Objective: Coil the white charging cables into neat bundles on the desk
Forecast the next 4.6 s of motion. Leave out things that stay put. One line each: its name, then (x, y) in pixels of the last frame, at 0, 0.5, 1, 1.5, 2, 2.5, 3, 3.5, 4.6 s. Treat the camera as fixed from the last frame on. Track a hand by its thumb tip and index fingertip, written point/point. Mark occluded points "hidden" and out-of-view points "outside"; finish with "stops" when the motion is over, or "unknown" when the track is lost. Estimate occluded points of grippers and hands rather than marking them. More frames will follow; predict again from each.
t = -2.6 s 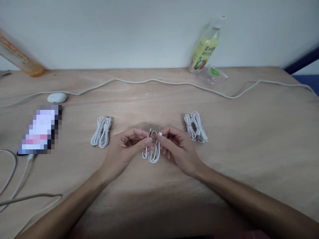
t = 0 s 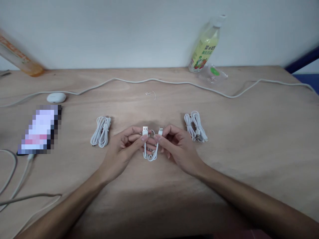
white USB charging cable: (152, 145) (151, 146) (151, 146) (149, 138) (145, 138) (147, 137) (147, 140) (148, 140) (149, 140)
left hand: (153, 137)/(153, 135) (153, 137)/(150, 141) (151, 135)/(148, 138) (139, 125)/(143, 132) (117, 116)/(133, 117) (135, 119)/(138, 109) (136, 121)/(145, 116) (136, 122)/(148, 117) (139, 122)/(148, 119)
right hand: (153, 134)/(163, 143) (151, 137)/(164, 144) (152, 135)/(162, 143) (163, 127)/(161, 141) (171, 128)/(161, 144) stops

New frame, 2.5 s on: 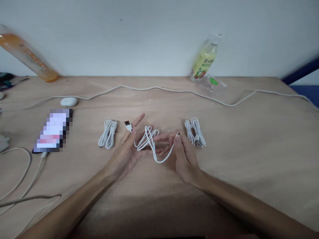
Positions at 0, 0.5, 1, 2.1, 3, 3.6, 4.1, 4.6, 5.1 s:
left hand: (140, 124)/(143, 114) (141, 126)/(149, 121) (142, 127)/(151, 122) (144, 126)/(152, 124) (144, 128)/(153, 126) (142, 127)/(152, 126) (143, 127)/(153, 127) (144, 129)/(154, 127) (145, 129)/(155, 128)

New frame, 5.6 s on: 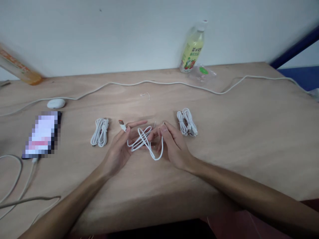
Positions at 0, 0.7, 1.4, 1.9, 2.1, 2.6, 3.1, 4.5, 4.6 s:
white USB charging cable: (145, 139) (145, 139) (146, 139) (142, 134) (140, 134) (145, 133) (146, 136) (148, 140) (148, 141)
left hand: (134, 124)/(146, 123) (133, 125)/(146, 123) (138, 128)/(147, 125) (132, 125)/(137, 118) (133, 126)/(137, 116) (139, 129)/(140, 116) (132, 123)/(141, 117) (142, 131)/(150, 121) (142, 131)/(150, 120)
right hand: (158, 124)/(153, 139) (160, 125)/(153, 138) (156, 124)/(155, 139) (159, 122)/(159, 143) (160, 121)/(156, 140) (156, 123)/(155, 127) (154, 124)/(154, 135) (151, 132)/(156, 144) (151, 132)/(156, 144)

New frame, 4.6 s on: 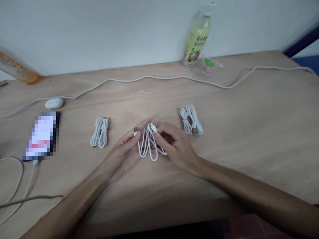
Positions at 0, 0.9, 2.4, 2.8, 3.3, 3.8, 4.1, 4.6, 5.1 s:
white USB charging cable: (150, 141) (148, 136) (143, 134) (141, 133) (146, 137) (149, 138) (149, 139) (147, 137) (151, 141)
left hand: (143, 131)/(152, 119) (150, 137)/(149, 114) (152, 140)/(148, 119) (154, 146)/(148, 128) (155, 144)/(152, 120) (148, 136)/(152, 119) (142, 131)/(150, 116) (139, 140)/(152, 122) (135, 126)/(153, 126)
right hand: (153, 132)/(158, 145) (157, 131)/(157, 129) (156, 129)/(144, 129) (153, 132)/(141, 133) (150, 135)/(140, 143) (146, 140)/(140, 142) (147, 139)/(145, 144) (155, 128)/(147, 139) (160, 122)/(149, 131)

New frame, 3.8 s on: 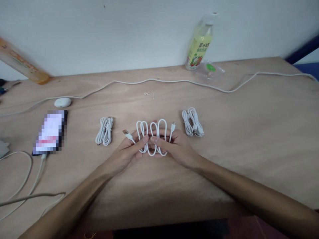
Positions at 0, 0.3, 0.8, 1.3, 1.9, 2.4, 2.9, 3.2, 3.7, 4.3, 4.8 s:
white USB charging cable: (152, 137) (152, 138) (150, 136) (153, 140) (150, 138) (150, 131) (149, 130) (151, 136) (153, 139) (157, 138) (157, 141)
left hand: (151, 135)/(155, 119) (145, 130)/(153, 116) (142, 139)/(155, 122) (139, 126)/(155, 126) (142, 126)/(155, 131) (140, 127)/(155, 122) (134, 122)/(149, 118) (138, 125)/(154, 125) (144, 129)/(160, 127) (149, 135)/(160, 131) (163, 154)/(166, 138)
right hand: (149, 139)/(143, 140) (150, 138)/(148, 143) (158, 128)/(149, 138) (163, 122)/(151, 131) (153, 129)/(143, 138) (161, 118)/(150, 124) (156, 124)/(150, 129) (151, 131)/(153, 139) (149, 139)/(149, 139) (152, 132)/(164, 137) (151, 136)/(160, 139)

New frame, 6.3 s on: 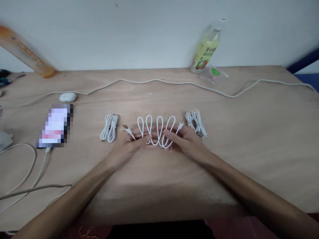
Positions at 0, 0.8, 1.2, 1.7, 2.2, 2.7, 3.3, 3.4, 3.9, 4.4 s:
left hand: (155, 135)/(160, 129) (156, 135)/(159, 127) (156, 134)/(158, 130) (157, 134)/(159, 128) (157, 134)/(159, 126) (156, 134)/(158, 128) (157, 134)/(158, 125) (156, 134)/(158, 124) (157, 134)/(156, 119) (155, 134)/(156, 121)
right hand: (161, 131)/(157, 138) (159, 139)/(151, 133) (159, 140)/(151, 133) (158, 141)/(150, 132) (159, 140)/(152, 135) (158, 139)/(154, 132) (158, 141)/(154, 134) (158, 142)/(153, 133) (158, 142)/(152, 130) (158, 142)/(154, 133)

